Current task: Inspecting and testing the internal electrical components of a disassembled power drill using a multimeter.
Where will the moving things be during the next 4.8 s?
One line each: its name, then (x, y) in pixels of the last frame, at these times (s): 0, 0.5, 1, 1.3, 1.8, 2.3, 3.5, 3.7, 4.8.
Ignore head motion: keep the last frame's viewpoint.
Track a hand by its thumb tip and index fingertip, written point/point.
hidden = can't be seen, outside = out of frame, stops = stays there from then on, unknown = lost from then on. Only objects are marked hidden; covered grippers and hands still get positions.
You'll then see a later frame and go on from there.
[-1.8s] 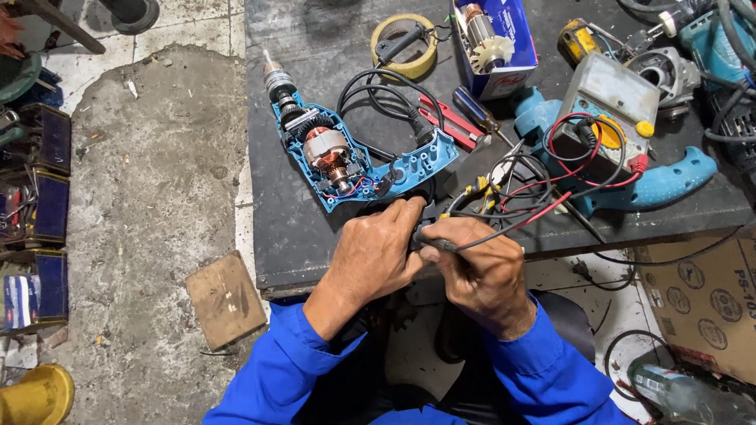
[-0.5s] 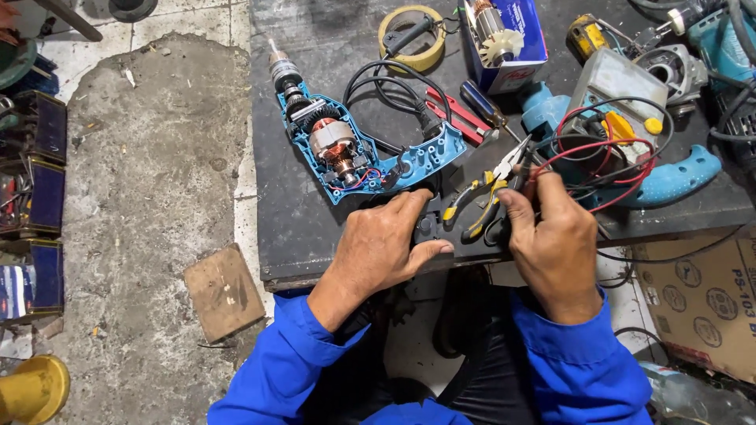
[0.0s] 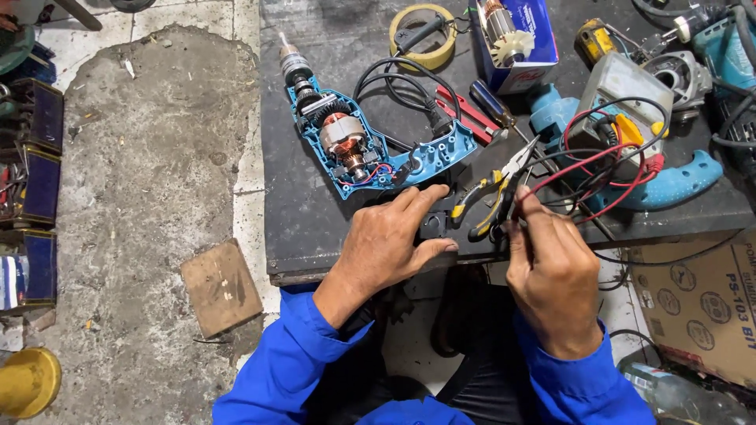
red multimeter probe: (521, 201) (550, 251) (547, 257) stops
black multimeter probe: (508, 203) (545, 240) (551, 260) stops
black drill trigger switch: (432, 222) (431, 223) (430, 223) (433, 225) (433, 221) (433, 222) (436, 238) (437, 220) (443, 231)
left hand: (455, 246)/(448, 186) (452, 244)/(441, 188) (452, 240)/(438, 184) (460, 248)/(434, 191) (458, 243)/(440, 187) (457, 241)/(444, 186) (448, 254)/(444, 214) (437, 240)/(426, 189) (438, 253)/(432, 219)
right hand: (509, 219)/(519, 189) (548, 251)/(561, 242) (513, 326)/(521, 309) (473, 323)/(479, 319) (505, 346)/(501, 336) (506, 399)/(526, 386) (452, 229)/(450, 201) (457, 222)/(458, 200) (409, 247)/(443, 190)

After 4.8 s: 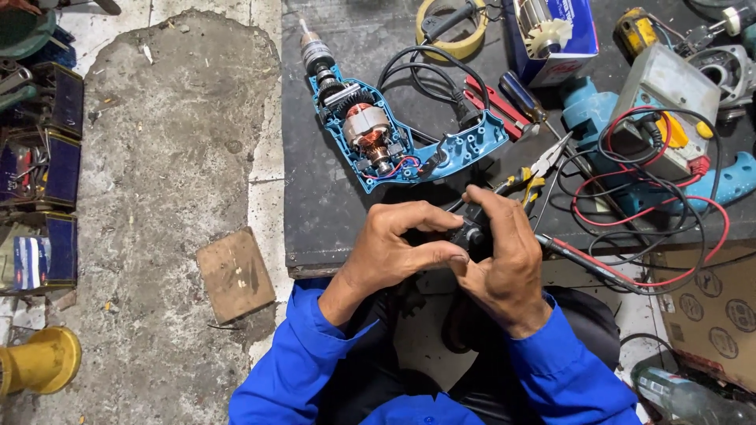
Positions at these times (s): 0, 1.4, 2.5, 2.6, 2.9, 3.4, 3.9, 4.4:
opened blue power drill: (377, 141) (377, 141) (367, 144) (365, 142) (370, 161) (378, 203) stops
black drill trigger switch: (471, 233) (468, 213) hidden hidden hidden (469, 189) stops
left hand: (466, 255)/(460, 219) (460, 233)/(454, 213) (369, 195)/(358, 170) (359, 195)/(355, 179) (366, 215)/(364, 208) (372, 255)/(367, 250) (406, 259)/(392, 220) (386, 238)/(392, 232)
right hand: (435, 248)/(472, 189) (475, 233)/(498, 183) (422, 197)/(422, 152) (424, 194)/(419, 149) (433, 212)/(428, 170) (424, 270)/(435, 205) (436, 257)/(439, 220) (435, 258)/(443, 233)

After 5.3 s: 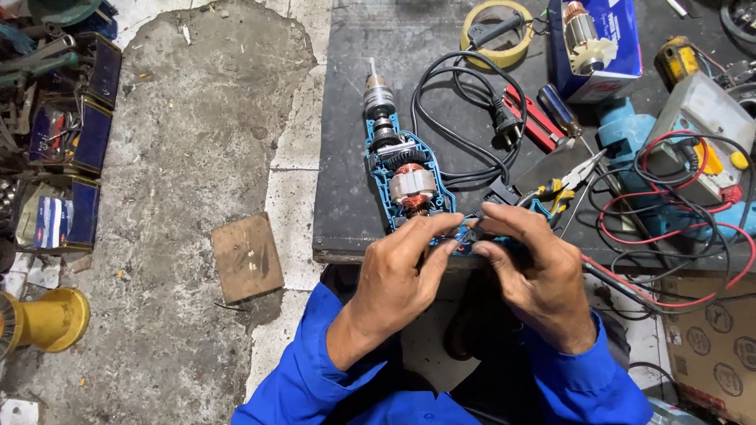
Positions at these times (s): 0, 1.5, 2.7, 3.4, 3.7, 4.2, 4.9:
opened blue power drill: (419, 197) (442, 202) (434, 209) (434, 209) (434, 209) (430, 203) (427, 202)
red multimeter probe: (607, 272) hidden (648, 330) (597, 296) (553, 294) (578, 256) (545, 242)
black multimeter probe: (607, 279) hidden (724, 252) (560, 290) (556, 289) (572, 238) (532, 228)
left hand: (453, 243)/(458, 216) (484, 251)/(475, 204) (614, 400)/(609, 308) (552, 317)/(543, 314) (522, 315)/(495, 271) (483, 249)/(494, 203) (441, 259)/(430, 252)
right hand: (481, 246)/(490, 207) (603, 290)/(647, 294) (749, 271)/(742, 242) (597, 288)/(554, 265) (566, 285)/(532, 277) (567, 243)/(569, 229) (509, 237)/(518, 228)

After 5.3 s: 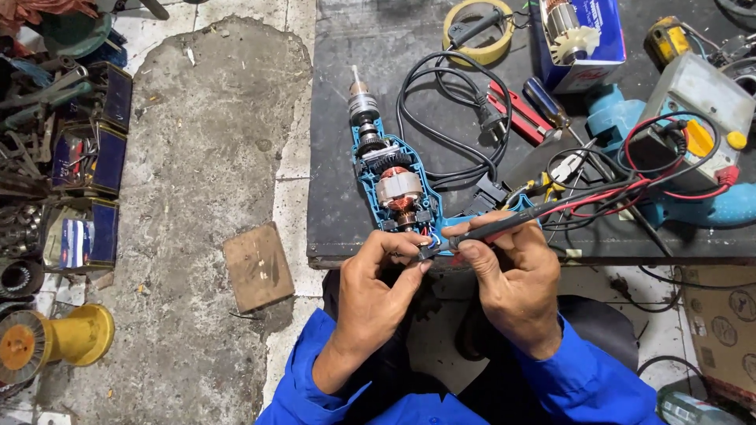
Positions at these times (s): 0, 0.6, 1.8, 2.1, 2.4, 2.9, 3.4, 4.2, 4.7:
red multimeter probe: (499, 234) (494, 237) (511, 235) (515, 235) (512, 234) (512, 232) (512, 230) (515, 216) (502, 214)
black multimeter probe: (494, 227) (485, 232) (494, 231) (496, 232) (492, 229) (497, 228) (497, 223) (503, 206) (491, 206)
left hand: (425, 262)/(413, 256) (434, 260)/(429, 233) (435, 258)/(419, 229) (433, 259)/(415, 241) (432, 261)/(416, 243) (431, 259)/(415, 240) (429, 258)/(429, 232) (435, 254)/(436, 226) (432, 258)/(438, 229)
right hand: (466, 242)/(474, 228) (455, 247)/(462, 233) (472, 242)/(484, 224) (472, 241)/(483, 228) (472, 240)/(480, 221) (478, 236)/(477, 225) (476, 231)/(477, 221) (486, 211)/(478, 207) (482, 211)/(472, 215)

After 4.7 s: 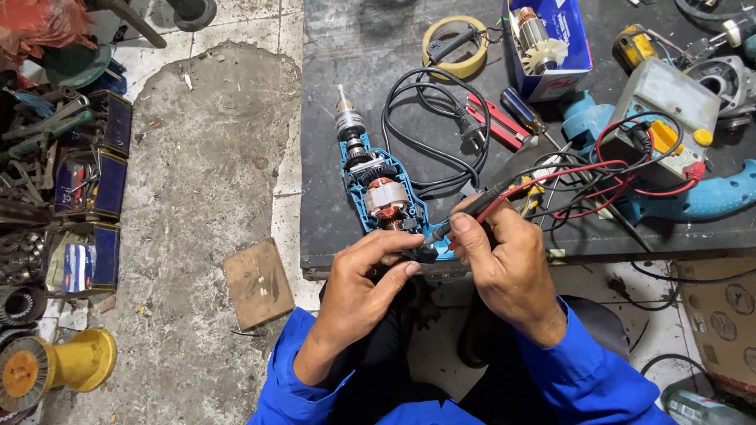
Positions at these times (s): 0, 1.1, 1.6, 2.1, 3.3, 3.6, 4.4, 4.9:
red multimeter probe: (482, 216) (481, 246) (478, 217) (478, 220) (467, 253) (469, 248) (454, 255) (454, 256)
black multimeter probe: (471, 209) (429, 185) (449, 194) (455, 204) (425, 209) (429, 208) (392, 209) (391, 211)
left hand: (418, 262)/(422, 233) (413, 248)/(418, 225) (430, 259)/(434, 237) (415, 255)/(415, 249) (414, 249)/(409, 248) (423, 231)/(417, 223) (415, 237)/(415, 235) (415, 239)/(415, 234)
right hand: (462, 214)/(454, 219) (458, 253)/(468, 241) (458, 225)/(446, 216) (446, 224)/(446, 238) (425, 274)/(440, 253) (438, 273)/(438, 246) stops

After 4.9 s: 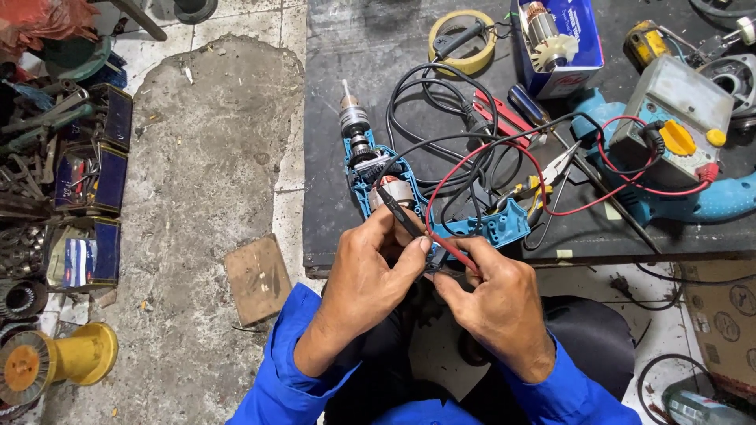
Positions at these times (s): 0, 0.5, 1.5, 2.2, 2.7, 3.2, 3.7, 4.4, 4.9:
red multimeter probe: (461, 256) (457, 255) (455, 236) (489, 254) (486, 255) (480, 257) (490, 256) (500, 259) (500, 257)
black multimeter probe: (398, 211) (406, 216) (390, 205) (376, 199) (376, 197) (374, 195) (382, 200) (369, 198) (369, 197)
left hand: (423, 240)/(422, 235) (429, 246)/(425, 235) (421, 237)/(419, 227) (403, 222)/(399, 213) (402, 222)/(399, 213) (404, 223)/(400, 214) (408, 220)/(405, 212) (392, 221)/(391, 210) (393, 221)/(393, 211)
right hand: (444, 275)/(444, 249) (443, 275)/(447, 257) (464, 252)/(458, 269) (468, 261)/(471, 246) (452, 258)/(460, 247) (449, 261)/(457, 250) (453, 255)/(464, 245) (463, 255)/(472, 247) (464, 254)/(473, 246)

